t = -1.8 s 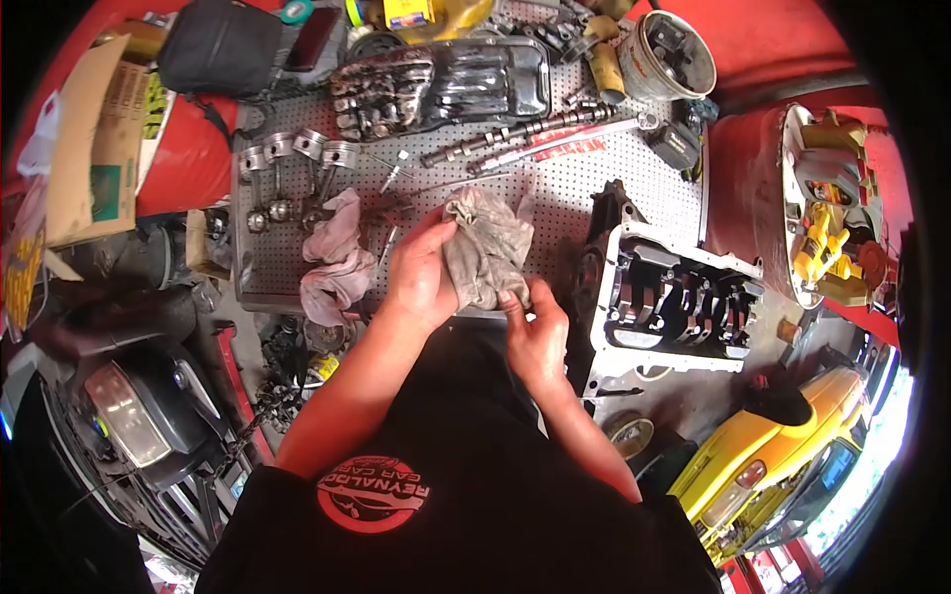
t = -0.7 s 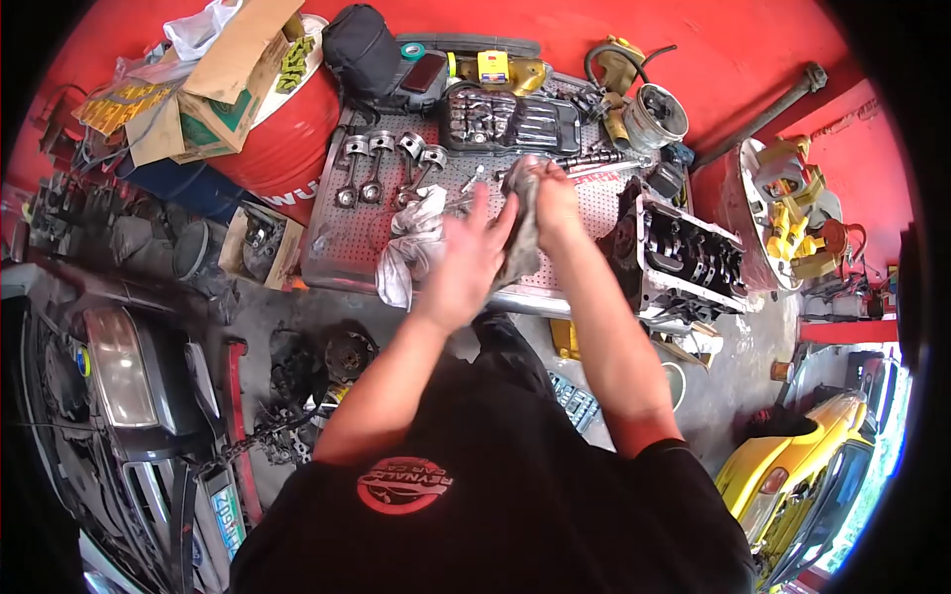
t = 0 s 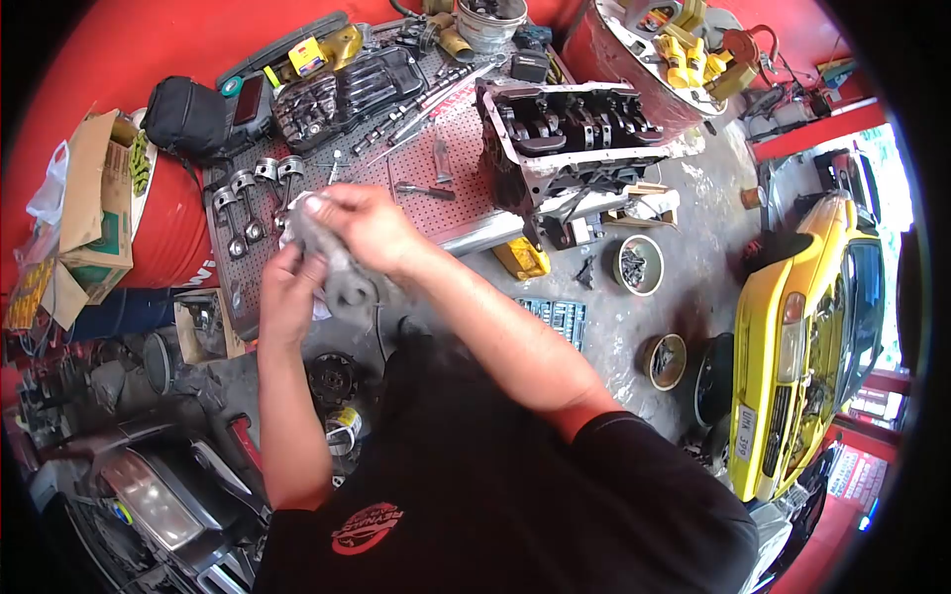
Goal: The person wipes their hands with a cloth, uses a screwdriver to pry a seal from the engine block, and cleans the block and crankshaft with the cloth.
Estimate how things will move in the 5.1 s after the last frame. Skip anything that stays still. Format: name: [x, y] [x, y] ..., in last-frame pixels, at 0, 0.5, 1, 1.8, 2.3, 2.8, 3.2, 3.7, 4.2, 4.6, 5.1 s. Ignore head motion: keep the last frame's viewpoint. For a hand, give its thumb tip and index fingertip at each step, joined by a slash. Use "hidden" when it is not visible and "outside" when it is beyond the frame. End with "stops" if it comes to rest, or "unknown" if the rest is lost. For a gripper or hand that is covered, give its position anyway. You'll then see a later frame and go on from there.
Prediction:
dirty grey cloth: [334, 267] [428, 250] [485, 284] [459, 217] [457, 230] [465, 230] [465, 232] [456, 238] [448, 257] [465, 241] [461, 233]
left hand: [324, 250]/[323, 226] [412, 255]/[420, 249] [460, 257]/[467, 254] [451, 201]/[452, 195] [487, 171]/[490, 163] [496, 171]/[497, 169] [497, 175]/[500, 171] [503, 181]/[507, 176] [491, 192]/[494, 189] [506, 182]/[505, 175] [503, 180]/[496, 166]
right hand: [309, 203]/[305, 210] [419, 266]/[420, 257] [490, 246]/[486, 265] [479, 191]/[465, 175] [466, 80]/[477, 74] [473, 78]/[478, 76] [473, 76]/[479, 74] [469, 74]/[480, 69] stops

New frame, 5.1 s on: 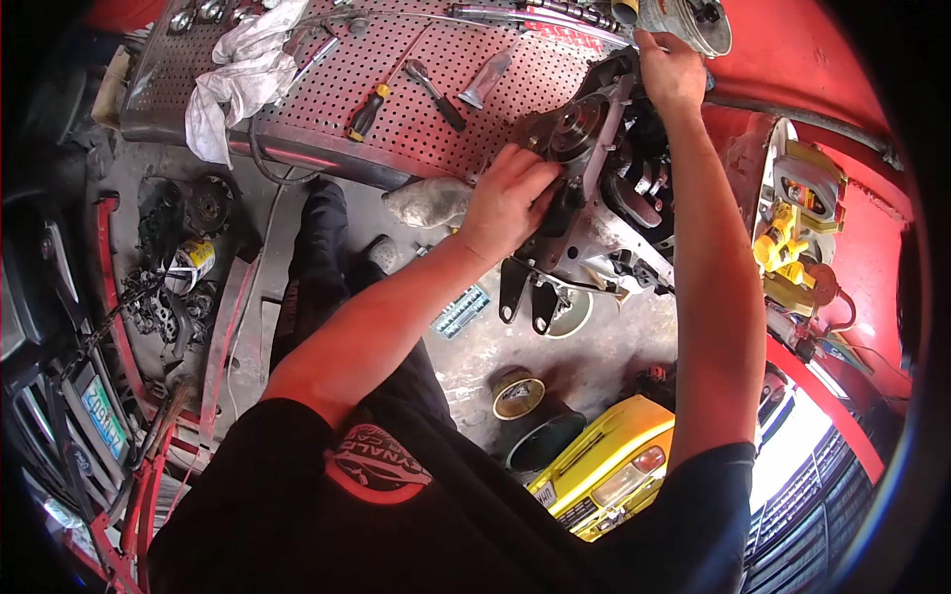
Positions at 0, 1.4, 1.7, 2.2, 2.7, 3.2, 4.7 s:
dirty grey cloth: [431, 203] [456, 210] [453, 220] [410, 289] [432, 333] [424, 275] [469, 228]
black and yellow screwdriver: [380, 94] [380, 94] [380, 94] [380, 94] [379, 94] [446, 185] [416, 175]
left hand: [545, 188]/[557, 168] [450, 189]/[457, 180] [432, 255]/[439, 237] [374, 354]/[419, 312] [397, 80]/[383, 61] [410, 198]/[445, 172] [459, 177]/[501, 161]
right hand: [640, 32]/[648, 38] [557, 121]/[572, 91] [457, 238]/[423, 202] [417, 287]/[411, 263] [471, 366]/[465, 335] [437, 300]/[451, 283] [492, 246]/[489, 223]

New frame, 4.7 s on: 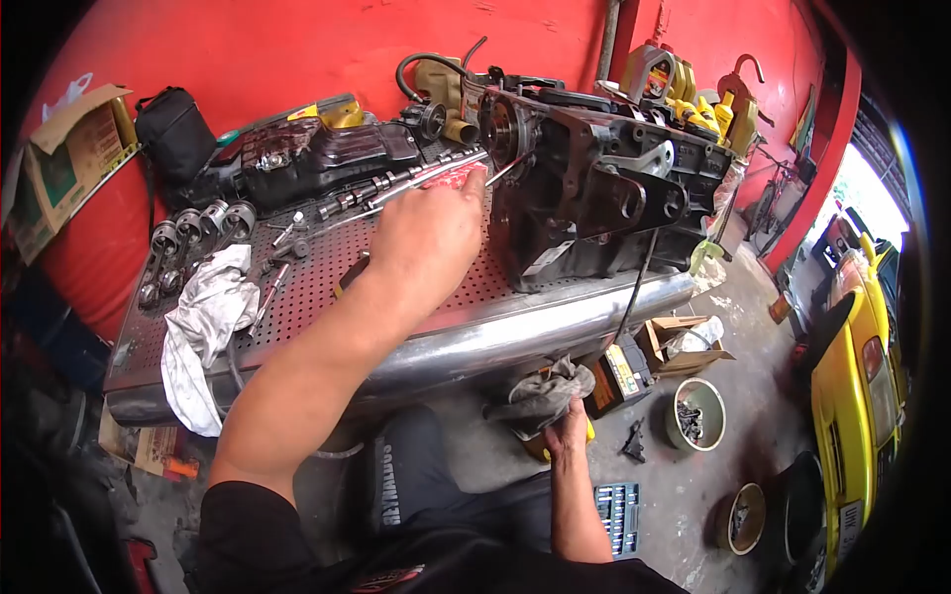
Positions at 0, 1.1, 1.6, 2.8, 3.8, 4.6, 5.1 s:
dirty grey cloth: [545, 395] [540, 404] [546, 394] [495, 300] [545, 341] [597, 349] [495, 339]
black and yellow screwdriver: [409, 235] [483, 166] [398, 188] [420, 425] [453, 373] [451, 397] [440, 360]
left hand: [452, 215]/[471, 172] [469, 178]/[480, 160] [429, 181]/[468, 147] [420, 443]/[413, 401] [458, 386]/[444, 311] [479, 388]/[498, 309] [468, 256]/[486, 227]
right hand: [581, 385]/[558, 374] [587, 389]/[557, 373] [577, 389]/[561, 370] [556, 284]/[519, 264] [584, 353]/[590, 293] [657, 375]/[633, 287] [529, 317]/[517, 274]

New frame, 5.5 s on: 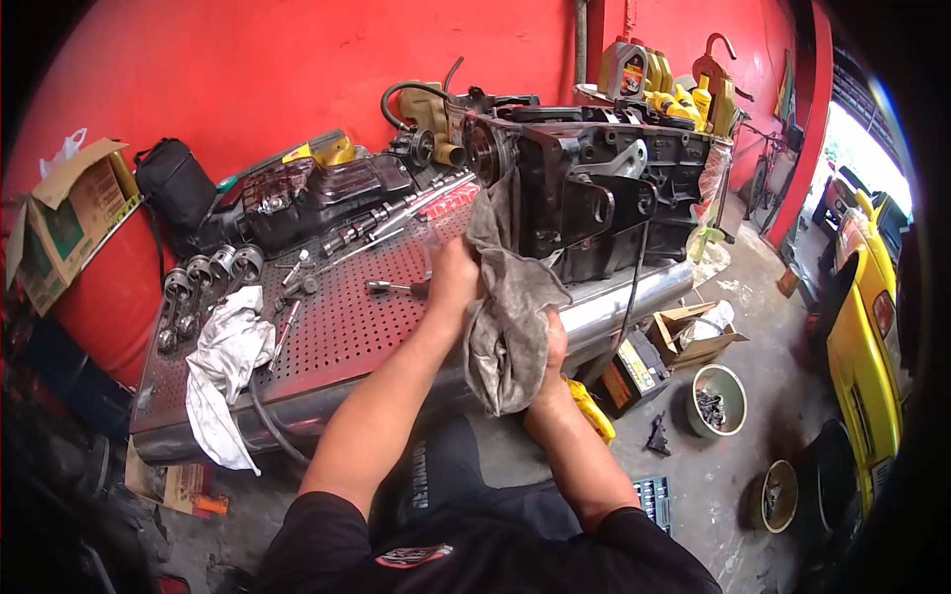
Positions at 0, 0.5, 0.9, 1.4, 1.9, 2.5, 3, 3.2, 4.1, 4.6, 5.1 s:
dirty grey cloth: [508, 309] [509, 306] [509, 306] [504, 292] [490, 308] [498, 303] [519, 320] [510, 325] [508, 316] [554, 343] [558, 349]
black and yellow screwdriver: [438, 349] [427, 323] [401, 308] [364, 287] [378, 296] [376, 295] [384, 312] [384, 309] [407, 279] [421, 262] [353, 269]
left hand: [491, 245]/[492, 229] [487, 234]/[495, 222] [488, 240]/[484, 216] [447, 213]/[472, 159] [442, 240]/[464, 186] [452, 226]/[470, 178] [458, 231]/[473, 184] [458, 232]/[471, 189] [426, 379]/[468, 338] [455, 239]/[479, 194] [469, 207]/[475, 188]
right hand: [527, 305]/[506, 277] [507, 305]/[504, 274] [508, 306]/[502, 274] [509, 305]/[484, 271] [485, 330]/[481, 297] [492, 313]/[479, 286] [496, 334]/[502, 302] [494, 332]/[498, 302] [504, 325]/[500, 299] [566, 344]/[562, 320] [561, 354]/[562, 328]

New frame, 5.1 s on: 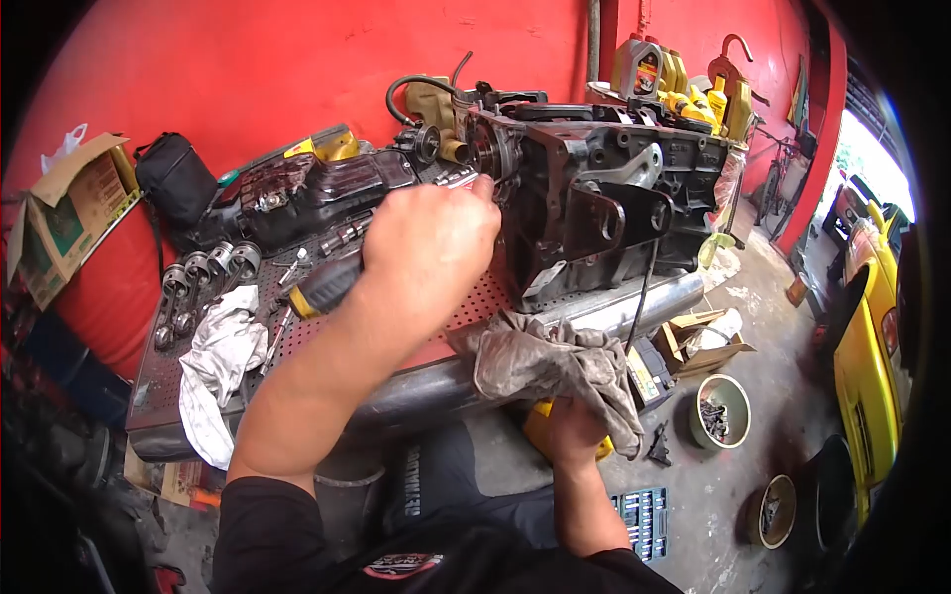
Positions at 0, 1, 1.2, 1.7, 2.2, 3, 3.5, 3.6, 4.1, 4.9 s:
dirty grey cloth: [557, 367] [505, 339] [505, 341] [497, 346] [563, 353] [607, 381] [608, 378] [609, 378] [610, 384] [559, 363]
black and yellow screwdriver: [339, 279] [481, 213] [491, 195] [331, 387] [339, 481] [407, 352] [403, 353] [393, 353] [367, 330] [357, 396]
left hand: [464, 214]/[473, 193] [449, 263]/[466, 211] [462, 240]/[469, 199] [420, 312]/[432, 263] [417, 413]/[437, 365] [477, 261]/[487, 215] [473, 270]/[479, 226] [468, 265]/[480, 221] [461, 259]/[470, 220] [454, 340]/[472, 301]
right hand: [560, 372]/[563, 344] [488, 335]/[484, 316] [488, 339]/[482, 316] [483, 334]/[478, 316] [573, 352]/[568, 331] [648, 380]/[627, 342] [632, 361]/[621, 355] [619, 367]/[611, 364] [617, 376]/[615, 362] [544, 376]/[553, 339]

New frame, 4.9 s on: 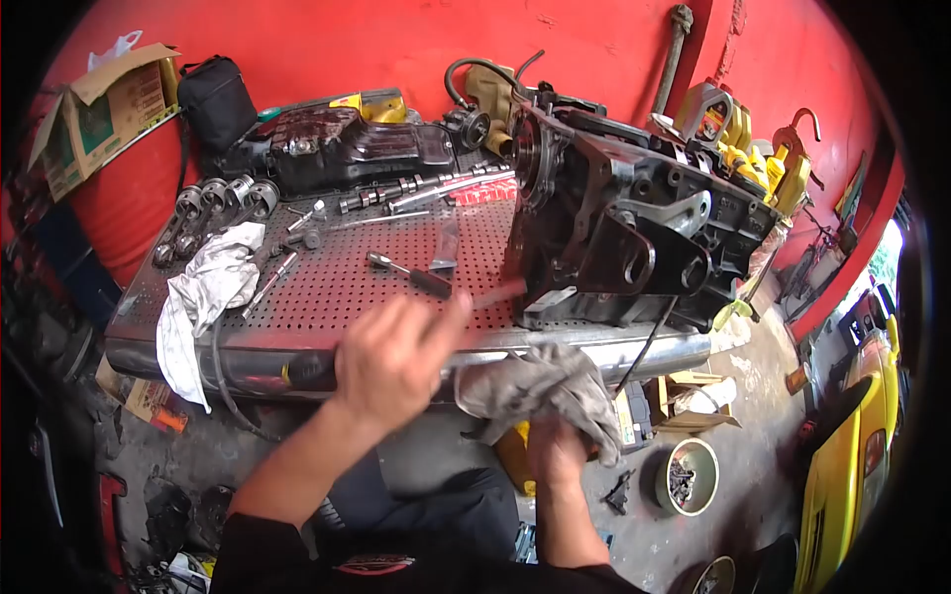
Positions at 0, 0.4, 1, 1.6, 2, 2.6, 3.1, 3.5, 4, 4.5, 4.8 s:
dirty grey cloth: [542, 389] [505, 359] [506, 338] [516, 352] [528, 343] [525, 346] [511, 340] [516, 351] [515, 355] stops
black and yellow screwdriver: [324, 367] [338, 321] [323, 281] stops
left hand: [438, 338]/[468, 302] [316, 345]/[334, 315] [428, 357]/[424, 334] [511, 229]/[505, 223] [541, 225]/[546, 197] [539, 207]/[528, 199] [539, 205]/[527, 206] [526, 191]/[517, 183] [529, 226]/[529, 218] [560, 157]/[554, 141] [565, 140]/[556, 138]
right hand: [523, 397]/[544, 363] [499, 352]/[506, 332] [526, 342]/[524, 315] [492, 341]/[501, 312] [499, 350]/[511, 314] [498, 347]/[509, 316] [496, 346]/[504, 311] [501, 343]/[509, 314] [500, 341]/[509, 316] [488, 342]/[499, 306] [488, 343]/[502, 305]

